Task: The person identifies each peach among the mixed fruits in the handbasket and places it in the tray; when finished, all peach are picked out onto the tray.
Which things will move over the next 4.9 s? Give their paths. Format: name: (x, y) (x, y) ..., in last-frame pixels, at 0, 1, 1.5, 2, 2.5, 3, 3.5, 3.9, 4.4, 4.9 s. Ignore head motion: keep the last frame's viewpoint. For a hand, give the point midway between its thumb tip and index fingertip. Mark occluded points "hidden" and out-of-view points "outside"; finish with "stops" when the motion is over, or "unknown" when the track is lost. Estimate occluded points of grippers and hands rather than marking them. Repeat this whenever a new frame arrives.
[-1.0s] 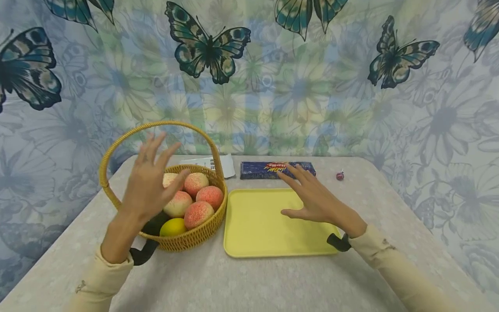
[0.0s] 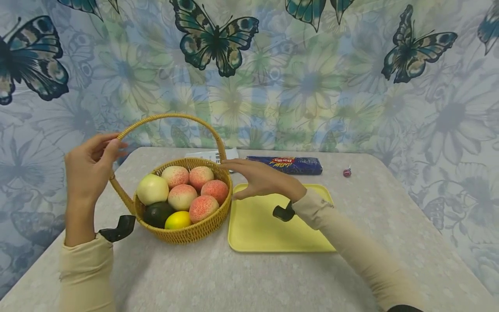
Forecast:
pink and cream peach: (203, 210) (203, 210) (203, 209) (202, 209) (203, 204) (206, 194) (216, 183) (230, 183) (242, 178) (248, 181)
right hand: (218, 183) (194, 198) (192, 206) (193, 207) (192, 199) (197, 188) (208, 176) (222, 176) (235, 171) (242, 174)

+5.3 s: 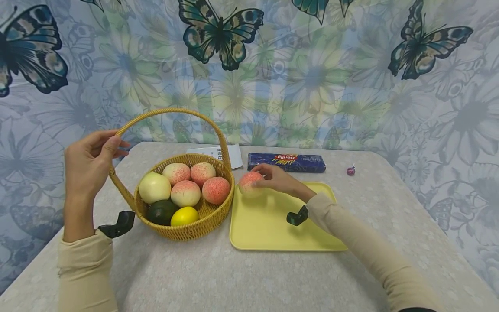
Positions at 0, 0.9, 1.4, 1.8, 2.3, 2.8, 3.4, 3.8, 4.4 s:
pink and cream peach: (252, 184) (254, 188) (254, 188) (254, 189) (254, 194) stops
right hand: (246, 178) (247, 181) (247, 182) (248, 182) (247, 177) (232, 166) (212, 174) (205, 180) (202, 185)

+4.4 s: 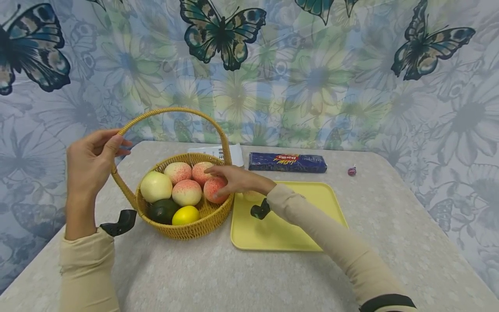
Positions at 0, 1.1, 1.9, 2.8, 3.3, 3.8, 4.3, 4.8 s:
reddish pink peach: (216, 191) (216, 189) (216, 180) (223, 177) (232, 179) (242, 177) (258, 174) (270, 175)
right hand: (203, 184) (207, 185) (208, 177) (216, 172) (225, 175) (237, 172) (253, 169) (265, 171)

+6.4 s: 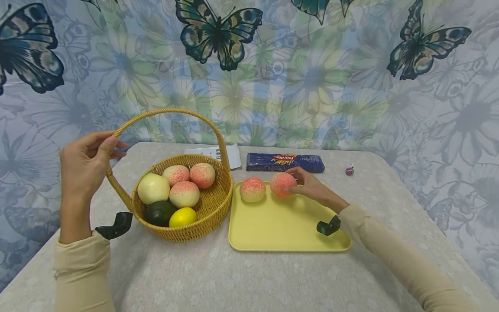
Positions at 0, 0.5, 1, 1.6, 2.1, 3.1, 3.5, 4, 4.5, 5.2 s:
right hand: (278, 182) (279, 184) (277, 185) (277, 185) (277, 179) (244, 168) (222, 168) (198, 168) (186, 166) (175, 167)

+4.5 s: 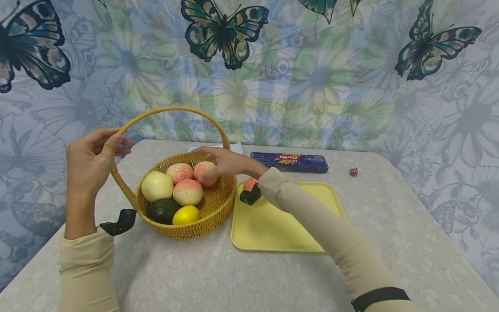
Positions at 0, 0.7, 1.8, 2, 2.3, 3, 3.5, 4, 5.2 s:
cream peach with pink top: (188, 192) (188, 192) (188, 192) (188, 192) (187, 195) (189, 195) (189, 196) (190, 192) (198, 188)
right hand: (189, 165) (178, 165) (173, 177) (174, 181) (178, 188) (179, 195) (180, 194) (182, 189) (189, 184)

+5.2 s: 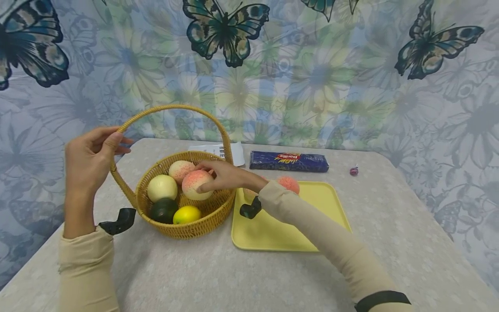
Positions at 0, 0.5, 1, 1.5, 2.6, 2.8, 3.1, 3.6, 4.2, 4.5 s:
cream peach with pink top: (198, 185) (203, 179) (209, 179) (222, 179) (254, 183) (259, 181) (267, 179) (279, 178) (293, 175) (300, 175)
right hand: (189, 180) (196, 174) (203, 175) (216, 174) (247, 177) (253, 176) (261, 174) (272, 172) (287, 170) (294, 169)

